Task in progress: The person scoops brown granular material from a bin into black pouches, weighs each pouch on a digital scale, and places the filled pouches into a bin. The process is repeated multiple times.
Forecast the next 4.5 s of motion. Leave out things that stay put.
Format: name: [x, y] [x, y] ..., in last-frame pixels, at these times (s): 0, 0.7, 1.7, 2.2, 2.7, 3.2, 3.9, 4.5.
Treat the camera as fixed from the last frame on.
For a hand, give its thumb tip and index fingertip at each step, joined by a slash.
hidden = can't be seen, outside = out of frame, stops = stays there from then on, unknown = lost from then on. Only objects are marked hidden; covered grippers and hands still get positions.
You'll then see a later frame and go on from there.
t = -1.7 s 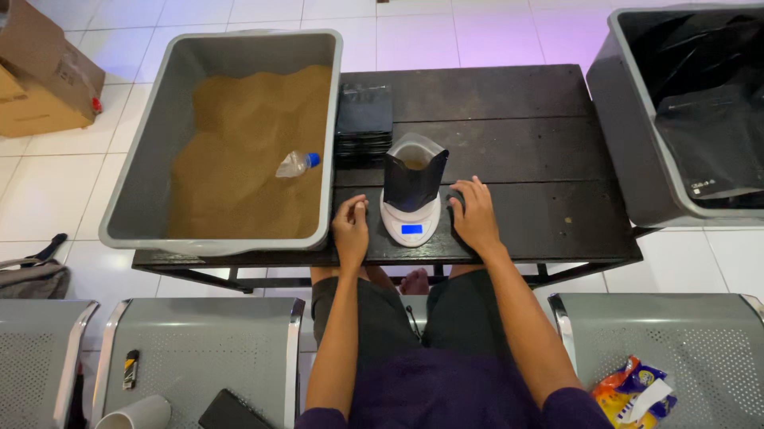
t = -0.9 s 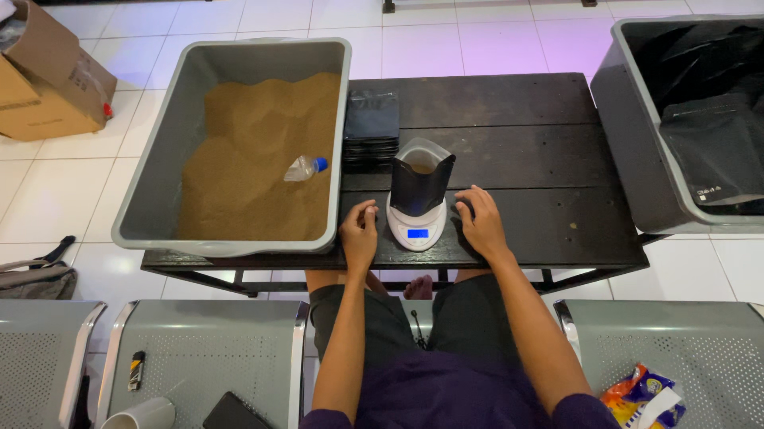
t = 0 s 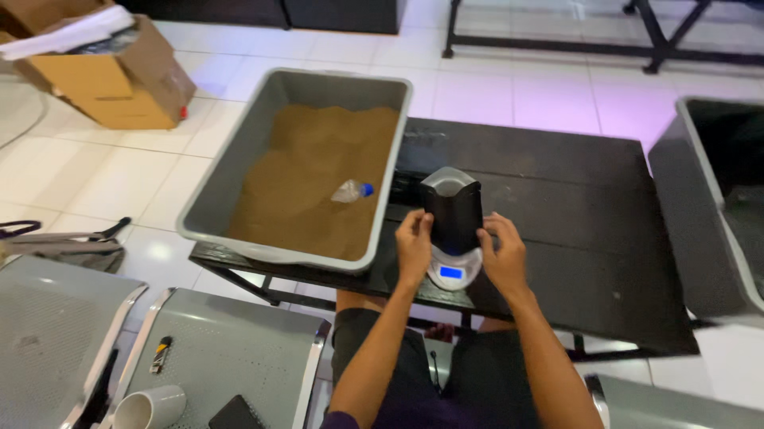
black stand-up pouch: [454, 214] [398, 191] [407, 208] [462, 223] [460, 213] [460, 213] [466, 209] [407, 155]
left hand: [427, 215]/[432, 214] [392, 211]/[396, 215] [390, 217]/[389, 217] [435, 221]/[438, 211] [401, 225]/[407, 215] [405, 226]/[410, 217] [435, 216]/[439, 212] [406, 181]/[407, 177]
right hand: [479, 230]/[481, 229] [424, 212]/[423, 167] [448, 219]/[450, 214] [481, 238]/[484, 230] [512, 233]/[510, 223] [507, 236]/[501, 230] [485, 227]/[484, 226] [435, 186]/[449, 136]

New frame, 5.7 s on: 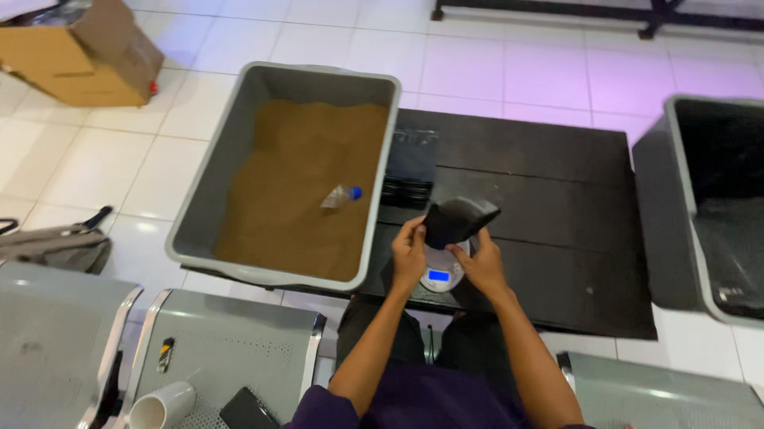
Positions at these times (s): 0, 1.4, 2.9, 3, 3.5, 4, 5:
black stand-up pouch: [455, 223] [455, 236] [546, 276] [551, 274] [559, 279] [558, 279] [558, 272]
left hand: [419, 225]/[425, 217] [420, 243]/[420, 226] [524, 253]/[527, 253] [530, 256]/[530, 252] [555, 267]/[558, 259] [558, 267]/[562, 263] [538, 261]/[547, 250]
right hand: [448, 246]/[467, 223] [481, 254]/[484, 241] [575, 272]/[571, 277] [577, 273]/[578, 276] [564, 272]/[571, 270] [556, 267]/[562, 265] [579, 265]/[579, 261]

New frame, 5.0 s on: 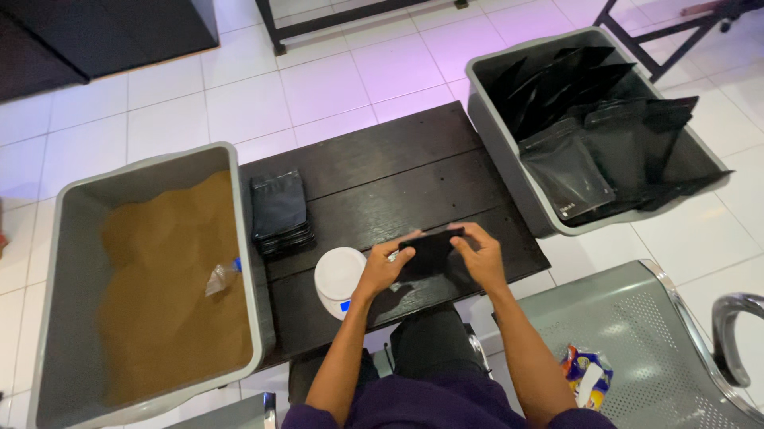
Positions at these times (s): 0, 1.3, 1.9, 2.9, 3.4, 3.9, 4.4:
black stand-up pouch: [431, 253] [678, 106] [662, 135] hidden hidden hidden hidden
black stand-up pouch: [278, 204] hidden hidden [274, 194] [320, 209] [313, 216] [284, 209]
left hand: [416, 248]/[420, 235] [656, 134]/[641, 115] [537, 164]/[534, 140] [297, 278]/[299, 268] [286, 253]/[264, 238] [314, 242]/[310, 242] [330, 245]/[326, 245]
right hand: [451, 236]/[450, 232] [643, 158]/[711, 93] [534, 168]/[535, 134] [282, 219]/[287, 217] [368, 184]/[361, 195] [324, 248]/[322, 234] [321, 240]/[326, 231]

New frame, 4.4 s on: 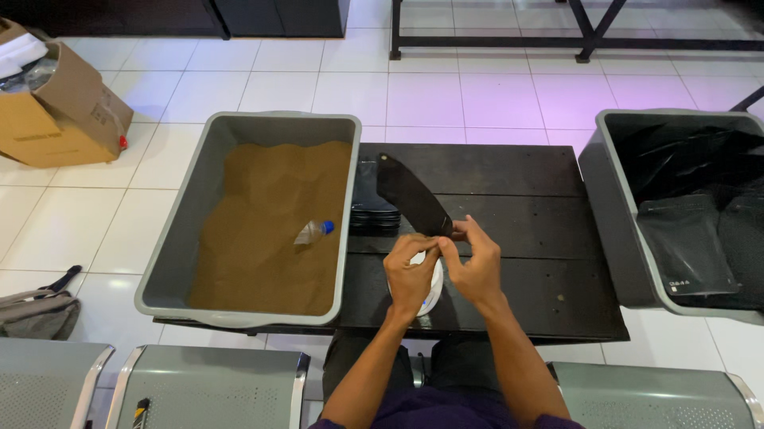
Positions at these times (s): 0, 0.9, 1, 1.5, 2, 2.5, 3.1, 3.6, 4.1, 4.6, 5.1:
black stand-up pouch: [413, 197] [408, 226] [409, 223] [430, 223] [451, 223] [457, 231] [466, 238] [421, 238] [213, 232] [194, 255] [205, 254]
cut plastic bottle scoop with blue cap: [313, 232] [313, 232] [313, 232] [313, 232] [313, 232] [313, 232] [313, 232] [313, 232] [313, 232] [298, 236] [303, 165]
left hand: [443, 241]/[441, 240] [430, 251]/[431, 260] [437, 248]/[437, 258] [474, 250]/[468, 254] [404, 208]/[396, 194] [405, 205]/[402, 205] [404, 219]/[411, 217] [424, 260]/[434, 214] [253, 238]/[173, 208] [206, 245]/[179, 243] [221, 242]/[193, 241]
right hand: [439, 234]/[443, 228] [455, 235]/[457, 245] [445, 242]/[458, 249] [468, 248]/[466, 247] [475, 255]/[470, 257] [483, 264]/[475, 261] [493, 263]/[496, 236] [434, 257]/[445, 236] [316, 212]/[305, 198] [307, 247]/[309, 236] [321, 165]/[306, 152]

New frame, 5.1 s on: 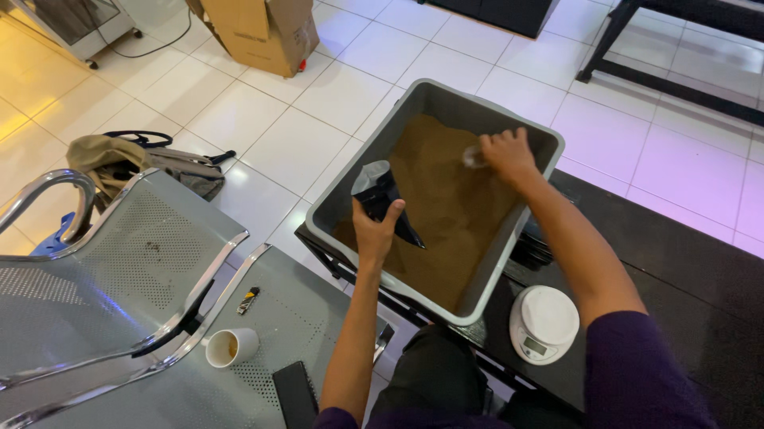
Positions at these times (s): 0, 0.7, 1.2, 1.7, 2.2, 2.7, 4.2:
black stand-up pouch: [384, 203] [385, 202] [392, 201] [417, 203] [417, 201] [394, 193] [419, 202]
cut plastic bottle scoop with blue cap: [479, 155] [441, 208] [437, 248] [483, 181] [440, 175] hidden [470, 231]
left hand: [405, 200]/[377, 185] [409, 205]/[368, 180] [423, 209]/[367, 169] [439, 228]/[406, 174] [440, 225]/[402, 176] [421, 201]/[367, 169] [440, 227]/[406, 176]
right hand: [494, 162]/[488, 144] [456, 211]/[434, 206] [443, 261]/[444, 248] [495, 194]/[481, 167] [467, 168]/[447, 160] [415, 248]/[402, 234] [485, 213]/[473, 210]

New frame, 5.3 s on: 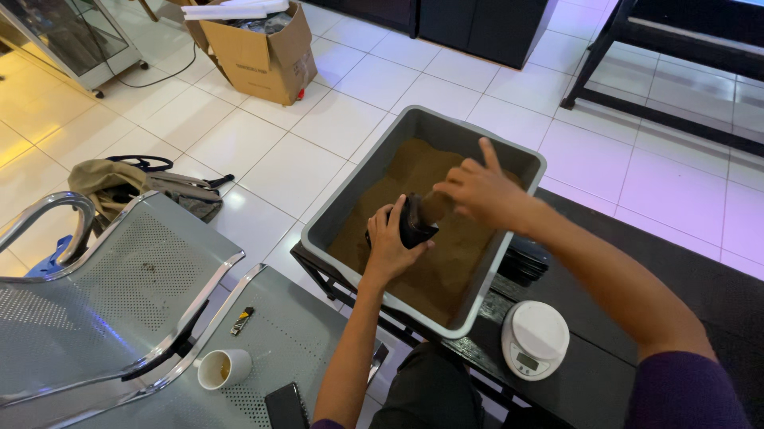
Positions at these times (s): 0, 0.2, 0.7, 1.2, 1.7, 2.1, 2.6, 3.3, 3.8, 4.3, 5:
black stand-up pouch: [413, 224] [412, 224] [404, 216] [406, 215] [416, 222] [413, 222] [407, 217] [413, 220] [408, 221] [394, 217] [402, 218]
cut plastic bottle scoop with blue cap: [437, 204] [432, 201] [438, 268] [460, 236] [458, 188] [450, 180] [455, 183] [463, 187] [432, 194] [432, 274] [462, 191]
left hand: [434, 247]/[403, 196] [433, 246]/[401, 197] [427, 233]/[387, 190] [428, 232]/[389, 189] [434, 246]/[407, 197] [432, 244]/[403, 197] [427, 235]/[394, 192] [432, 242]/[402, 195] [430, 241]/[400, 196] [417, 222]/[373, 188] [421, 235]/[389, 193]
right hand: [458, 211]/[437, 189] [462, 202]/[434, 189] [445, 265]/[434, 261] [474, 248]/[461, 230] [480, 196]/[460, 171] [474, 185]/[452, 168] [432, 266]/[411, 259] [481, 195]/[465, 169] [467, 193]/[436, 179] [451, 282]/[440, 273] [480, 199]/[463, 173]

